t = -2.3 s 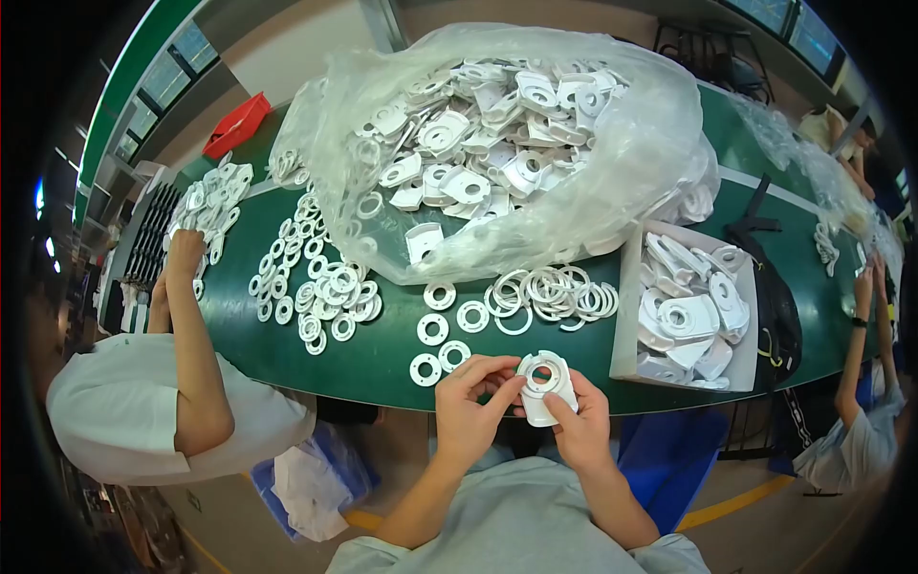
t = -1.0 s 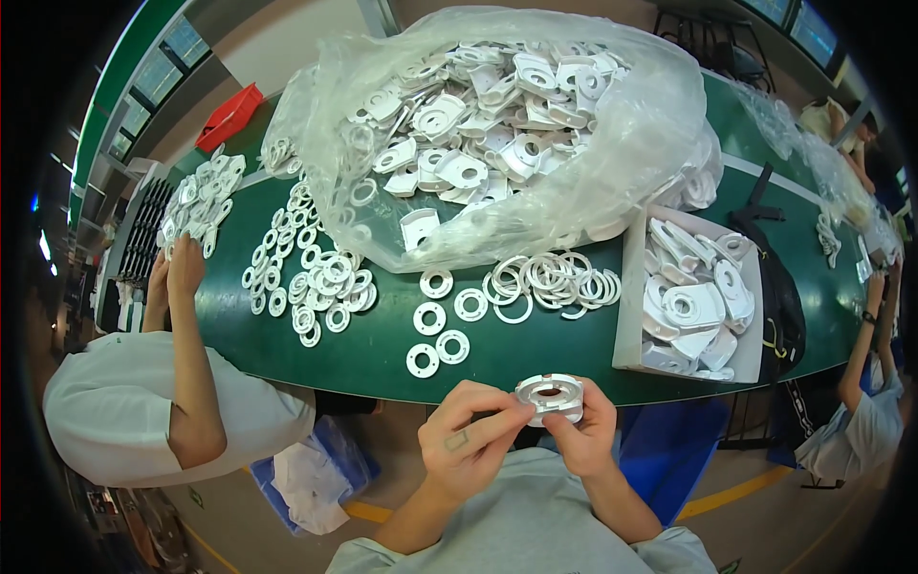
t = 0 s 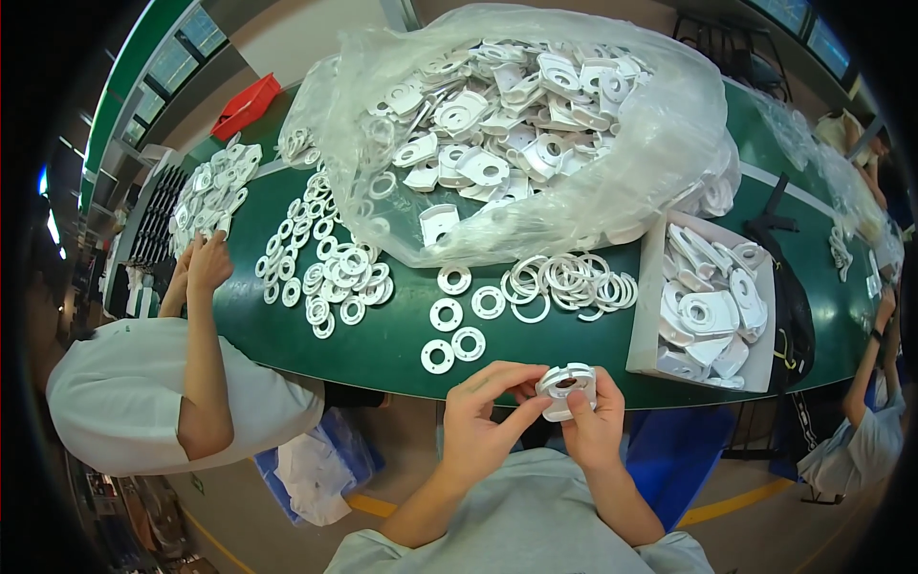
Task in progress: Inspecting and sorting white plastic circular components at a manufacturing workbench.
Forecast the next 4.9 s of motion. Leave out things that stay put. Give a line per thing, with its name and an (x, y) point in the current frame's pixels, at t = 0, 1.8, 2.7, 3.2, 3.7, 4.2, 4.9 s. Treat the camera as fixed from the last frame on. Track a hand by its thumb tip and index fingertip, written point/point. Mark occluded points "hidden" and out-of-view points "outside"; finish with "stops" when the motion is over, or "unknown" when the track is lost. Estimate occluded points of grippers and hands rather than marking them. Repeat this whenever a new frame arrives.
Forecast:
white plastic housing plate: (567, 390) (548, 405) hidden hidden hidden hidden hidden
white plastic housing plate: (439, 224) (439, 224) (439, 224) (439, 224) (429, 224) (493, 336) (535, 344)
left hand: (542, 400)/(544, 373) (542, 411)/(542, 377) (423, 357)/(425, 345) (423, 263)/(419, 249) (423, 218)/(409, 200) (479, 342)/(466, 332) (439, 318)/(435, 305)
right hand: (565, 394)/(564, 373) (568, 382)/(554, 399) (745, 358)/(747, 346) (571, 352)/(568, 339) (561, 323)/(565, 307) (517, 361)/(504, 335) (550, 345)/(529, 331)

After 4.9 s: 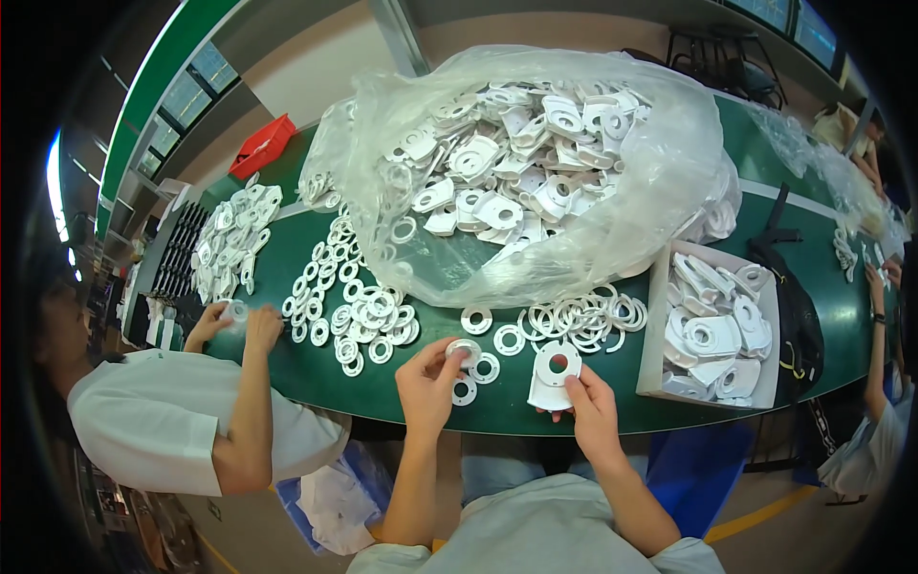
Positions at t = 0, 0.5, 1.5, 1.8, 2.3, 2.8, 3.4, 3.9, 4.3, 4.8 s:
white plastic housing plate: (554, 376) (553, 405) (576, 412) (581, 403) (577, 399) (557, 405) (556, 417) (566, 412) (565, 414) (572, 418)
flat white plastic washer: (462, 353) (530, 388) hidden hidden hidden hidden hidden hidden hidden hidden
thin white plastic ring: (549, 338) (549, 338) (549, 338) (549, 338) (514, 340) (524, 373) (543, 401) hidden hidden hidden
left hand: (463, 355)/(459, 343) (524, 388)/(523, 363) (530, 345)/(527, 331) (523, 315)/(523, 314) (515, 320)/(525, 309) (532, 358)/(535, 349) (557, 398)/(566, 383) (531, 383)/(540, 363) (538, 401)/(543, 383) (545, 404)/(548, 394)
right hand: (568, 376)/(548, 364) (552, 388)/(531, 397) (583, 403)/(563, 398) (588, 395)/(567, 387) (586, 387)/(563, 379) (576, 386)/(543, 383) (559, 408)/(537, 390) (566, 414)/(550, 385) (562, 421)/(553, 394) (559, 430)/(556, 406)

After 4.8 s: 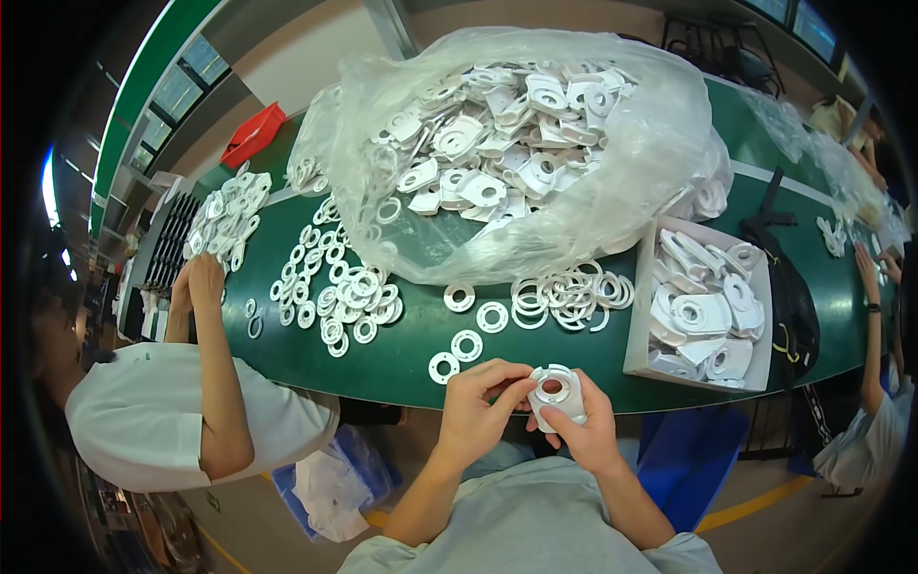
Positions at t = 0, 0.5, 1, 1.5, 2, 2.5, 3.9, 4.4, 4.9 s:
white plastic housing plate: (555, 397) (544, 404) (540, 410) (735, 301) (722, 287) stops
white plastic housing plate: hidden hidden hidden hidden hidden hidden (486, 386) (497, 407) (505, 395)
flat white plastic washer: hidden hidden hidden hidden (369, 327) (410, 318) (499, 381) hidden hidden
left hand: (527, 383)/(531, 373) (523, 396)/(527, 374) (539, 407)/(537, 379) (471, 348)/(475, 336) (386, 323)/(371, 310) (418, 335)/(402, 325) (492, 391)/(488, 362) (499, 403)/(497, 391) unknown
right hand: (543, 411)/(540, 385) (546, 391)/(535, 404) (554, 388)/(534, 402) (723, 301)/(729, 279) (726, 314)/(729, 285) (484, 214)/(490, 198) (512, 380)/(501, 370) (587, 352)/(580, 330) (579, 340)/(579, 328)

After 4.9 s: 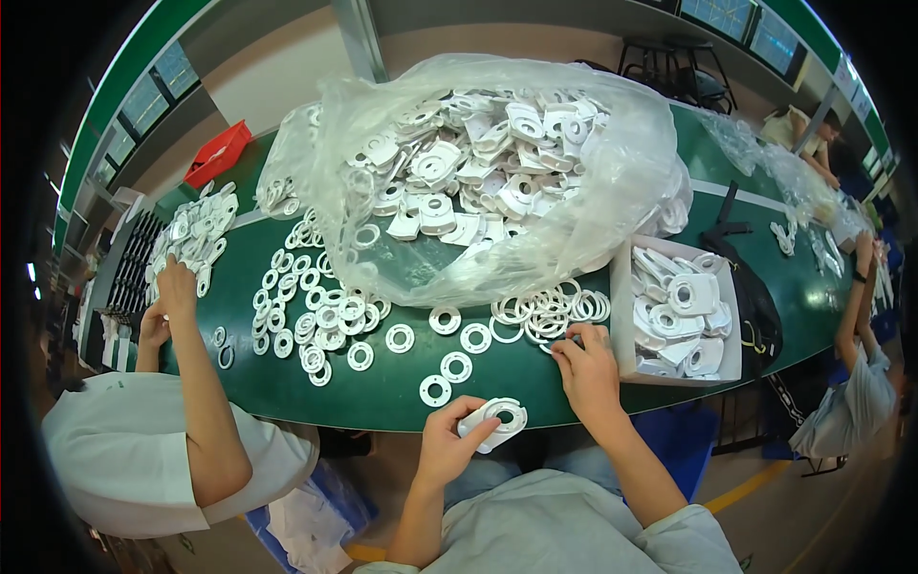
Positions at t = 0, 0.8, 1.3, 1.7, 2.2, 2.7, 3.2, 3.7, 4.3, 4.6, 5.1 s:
white plastic housing plate: (497, 412) (508, 393) (513, 382) (500, 381) (512, 387) (515, 390) (520, 384) hidden hidden hidden (547, 386)
thin white plastic ring: hidden (585, 346) (556, 336) (546, 343) (512, 367) (512, 373) hidden hidden hidden hidden hidden
right hand: (562, 354)/(562, 342) (589, 332)/(592, 320) (567, 324)/(563, 324) (552, 334)/(549, 340) (531, 358)/(534, 351) (532, 372)/(533, 352) (521, 392)/(518, 369) (519, 388)/(514, 362) (534, 369)/(525, 350) (519, 378)/(517, 355) (576, 371)/(547, 360)

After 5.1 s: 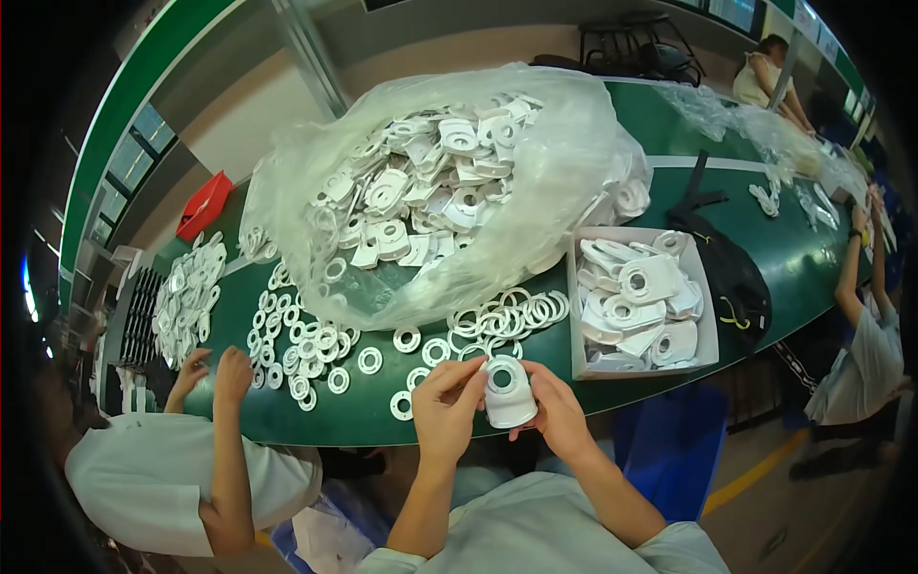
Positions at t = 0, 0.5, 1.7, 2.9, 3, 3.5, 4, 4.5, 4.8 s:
white plastic housing plate: (506, 392) (519, 386) hidden hidden hidden (497, 413) (678, 330) (630, 350) (630, 350)
left hand: (483, 374)/(485, 358) (493, 372)/(494, 355) (471, 362)/(471, 346) (468, 396)/(470, 387) (468, 399)/(469, 392) (485, 414)/(486, 385) (466, 412)/(468, 404) (467, 420)/(470, 412) (472, 406)/(474, 398)
right hand: (536, 374)/(510, 366) (519, 392)/(518, 362) (502, 376)/(509, 349) (491, 392)/(487, 404) (486, 394)/(485, 407) (500, 396)/(495, 400) (668, 312)/(672, 292) (659, 340)/(655, 326) (698, 266)/(697, 249)

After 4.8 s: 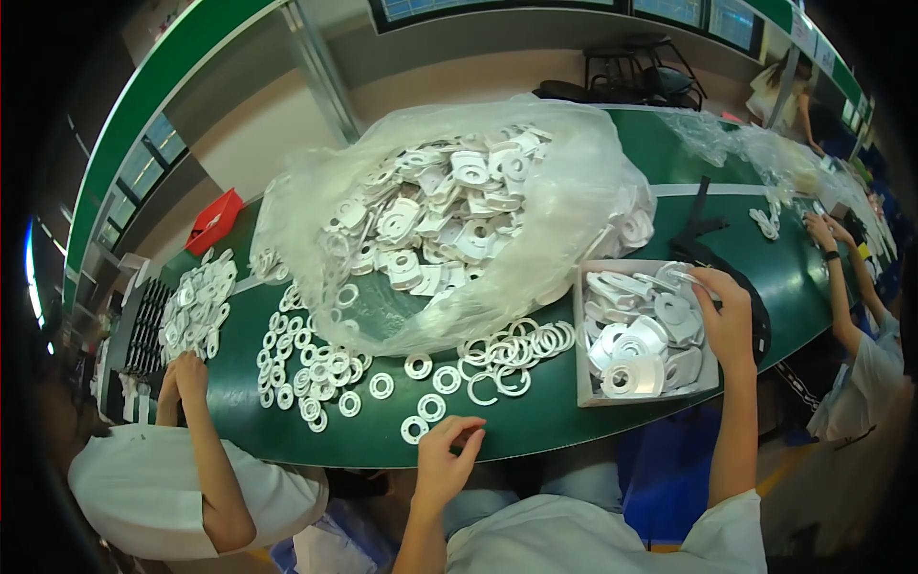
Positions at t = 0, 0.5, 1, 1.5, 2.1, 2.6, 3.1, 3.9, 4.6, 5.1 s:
white plastic housing plate: (403, 268) (403, 268) (403, 268) (414, 278) (459, 366) (457, 406) (528, 447) (510, 442) (514, 447) (514, 449)
flat white plastic washer: (415, 429) (415, 429) (415, 429) (415, 429) (424, 403) (443, 401) hidden hidden hidden hidden
thin white plastic ring: (483, 389) (483, 389) (483, 389) (483, 389) (483, 389) (482, 390) (481, 390) (505, 427) hidden hidden
left hand: (478, 433)/(480, 425) (356, 407)/(346, 398) (407, 399)/(392, 379) (406, 413)/(389, 393) (411, 397)/(416, 386) (434, 396)/(430, 382) (483, 414)/(480, 400) (486, 423)/(485, 417) (484, 437)/(484, 424) (489, 444)/(494, 435)
right hand: (695, 296)/(694, 280) (557, 431)/(547, 424) (411, 288)/(414, 272) (411, 272)/(421, 265) (500, 350)/(483, 347) (490, 403)/(473, 388) (526, 439)/(516, 442) (534, 414)/(497, 424) (516, 452)/(503, 430) (513, 455)/(504, 438)

